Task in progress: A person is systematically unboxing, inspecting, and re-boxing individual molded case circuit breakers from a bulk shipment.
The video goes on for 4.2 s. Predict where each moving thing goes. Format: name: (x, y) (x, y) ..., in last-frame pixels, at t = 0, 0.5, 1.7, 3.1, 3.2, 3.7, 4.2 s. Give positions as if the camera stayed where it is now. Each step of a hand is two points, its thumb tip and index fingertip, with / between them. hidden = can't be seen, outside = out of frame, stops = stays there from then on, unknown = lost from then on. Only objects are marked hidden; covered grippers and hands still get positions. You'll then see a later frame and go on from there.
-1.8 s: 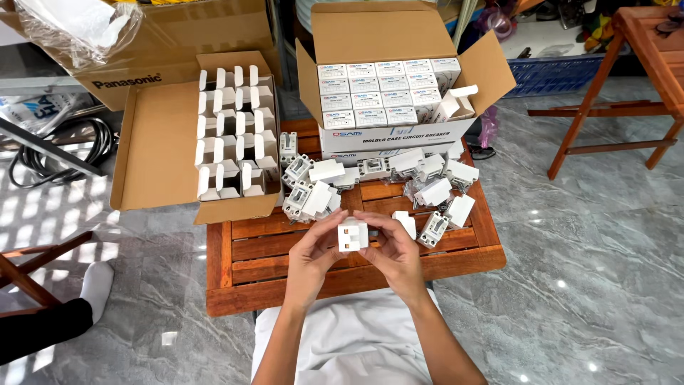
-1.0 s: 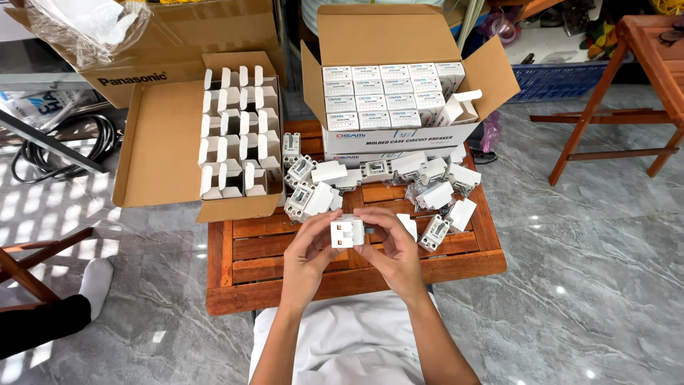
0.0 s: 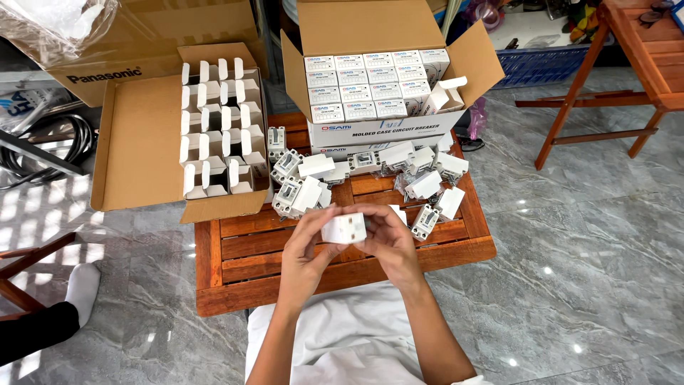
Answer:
white circuit breaker: (344, 228) (354, 221) (354, 214) (348, 220) (348, 218) (353, 217) (353, 220)
left hand: (347, 244)/(336, 209) (353, 246)/(344, 208) (348, 239)/(337, 201) (344, 236)/(329, 203) (345, 235)/(327, 202) (334, 225)/(336, 202) (350, 242)/(340, 206)
right hand: (356, 242)/(361, 210) (371, 216)/(365, 199) (372, 213)/(356, 218) (366, 216)/(349, 215) (365, 219)/(347, 217) (369, 220)/(350, 215) (366, 225)/(349, 211)

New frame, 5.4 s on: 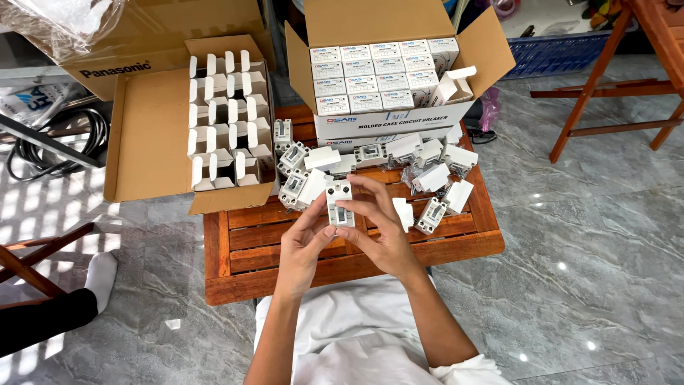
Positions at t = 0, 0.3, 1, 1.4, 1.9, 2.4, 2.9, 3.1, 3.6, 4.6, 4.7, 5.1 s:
white circuit breaker: (340, 204) (339, 205) (339, 203) (337, 203) (357, 210) (375, 213) (395, 215) (403, 214) (410, 212) (327, 247) (330, 245) (341, 224)
small white product box: (452, 88) (452, 88) (452, 88) (452, 88) (452, 88) (452, 88) (457, 85) (455, 80) (442, 85) (326, 222) (324, 223) (330, 236)
left hand: (333, 228)/(324, 194) (334, 227)/(324, 194) (334, 229)/(324, 194) (339, 232)/(319, 192) (355, 231)/(346, 209) (360, 222)/(362, 200) (458, 102)/(465, 87) (457, 94)/(456, 82) (427, 89)/(433, 68) (332, 238)/(331, 220) (333, 236)/(328, 219) (318, 226)/(330, 214)
right hand: (338, 230)/(335, 203) (339, 228)/(337, 205) (341, 228)/(347, 215) (345, 234)/(356, 199) (355, 228)/(370, 196) (370, 228)/(382, 199) (389, 231)/(404, 204) (402, 228)/(414, 204) (413, 222)/(423, 199) (335, 256)/(338, 227) (338, 256)/(342, 225) (341, 237)/(349, 211)

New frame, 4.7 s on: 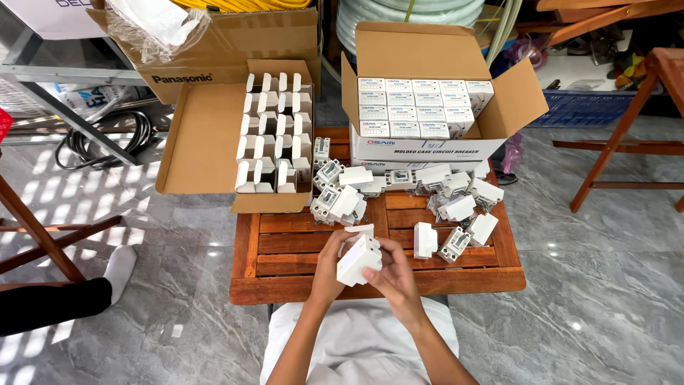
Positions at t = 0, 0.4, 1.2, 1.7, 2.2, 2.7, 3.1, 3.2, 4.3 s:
white circuit breaker: (359, 260) (370, 242) (358, 252) (352, 250) (355, 251) (343, 254) stops
small white product box: (354, 238) (357, 253) stops
left hand: (360, 253)/(357, 236) (346, 242)/(359, 232) (343, 244)/(356, 234) (342, 247)/(351, 232) (342, 243)/(353, 231) (351, 253)/(349, 234) stops
right hand: (366, 271)/(372, 243) (369, 255)/(379, 231) (358, 261)/(358, 238) (353, 261)/(354, 238) (357, 262)/(359, 241) (355, 265)/(363, 259) (416, 226)/(415, 220) (429, 206)/(431, 206) (428, 206)/(429, 204)

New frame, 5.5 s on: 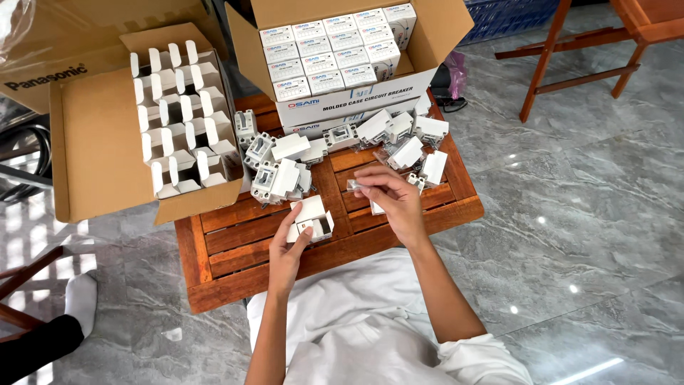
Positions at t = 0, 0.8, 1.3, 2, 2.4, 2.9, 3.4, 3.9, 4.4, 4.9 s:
small white product box: (310, 222) (304, 225) (309, 226) (309, 230) (309, 231) (314, 231) (359, 180) (422, 2) (416, 31) (407, 31)
left hand: (309, 229)/(299, 203) (312, 230)/(303, 205) (311, 231)/(302, 209) (307, 243)/(307, 233) (309, 244)/(310, 237) (313, 245)/(310, 229) (339, 201)/(334, 175) (392, 103)/(382, 58) (380, 99)/(383, 58) (382, 95)/(387, 47)
right hand: (362, 189)/(359, 181) (324, 226)/(314, 217) (329, 233)/(320, 224) (325, 233)/(319, 226) (325, 235)/(320, 229) (324, 243)/(322, 233) (349, 192)/(356, 165) (403, 6)/outside (392, 36)/(410, 27) (402, 47)/(406, 22)

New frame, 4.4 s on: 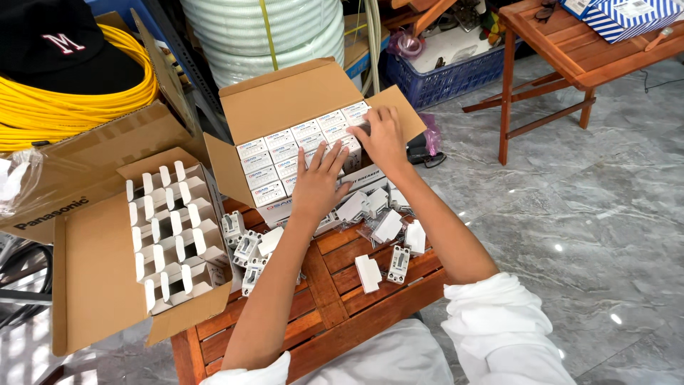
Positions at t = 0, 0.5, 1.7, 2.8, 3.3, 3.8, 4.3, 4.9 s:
small white product box: (367, 128) (359, 129) (328, 166) stops
white circuit breaker: (270, 243) hidden (266, 284) (263, 327) (265, 334) stops
left hand: (351, 183)/(347, 149) (349, 183)/(346, 143) (277, 346)/(275, 326) (269, 345)/(259, 303) (268, 343)/(259, 304) (270, 335)/(260, 300) (260, 334)/(266, 298) (257, 331)/(264, 301)
right hand: (351, 129)/(365, 120) (362, 137)/(361, 117) (268, 298)/(284, 277) (279, 353)/(262, 324) (277, 365)/(258, 334) (282, 352)/(266, 325) (275, 359)/(266, 325) (283, 361)/(275, 316)

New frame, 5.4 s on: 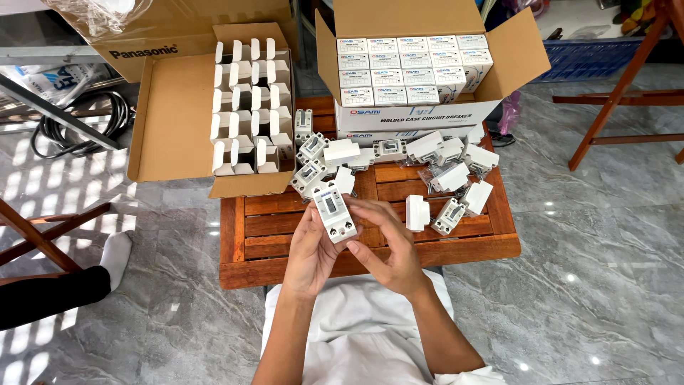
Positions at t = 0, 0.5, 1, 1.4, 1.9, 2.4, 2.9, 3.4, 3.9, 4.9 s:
white circuit breaker: (335, 213) (338, 213) (338, 208) (341, 213) (352, 221) (357, 222) (348, 215) (351, 217) (355, 221) (357, 221)
left hand: (314, 212)/(330, 198) (321, 215)/(326, 199) (324, 214)/(325, 187) (326, 218)/(330, 194) (333, 222)/(342, 198) (339, 222)/(343, 198) (329, 217)/(338, 192) (331, 215)/(343, 190) (335, 220)/(346, 199) (337, 220)/(346, 197)
right hand: (347, 242)/(350, 207) (349, 241)/(351, 208) (349, 240)/(352, 208) (350, 241)/(360, 206) (356, 242)/(361, 206) (368, 222)/(367, 207) (348, 249)/(349, 208) (350, 245)/(351, 209) (353, 247)/(355, 215) (354, 245)/(352, 217)

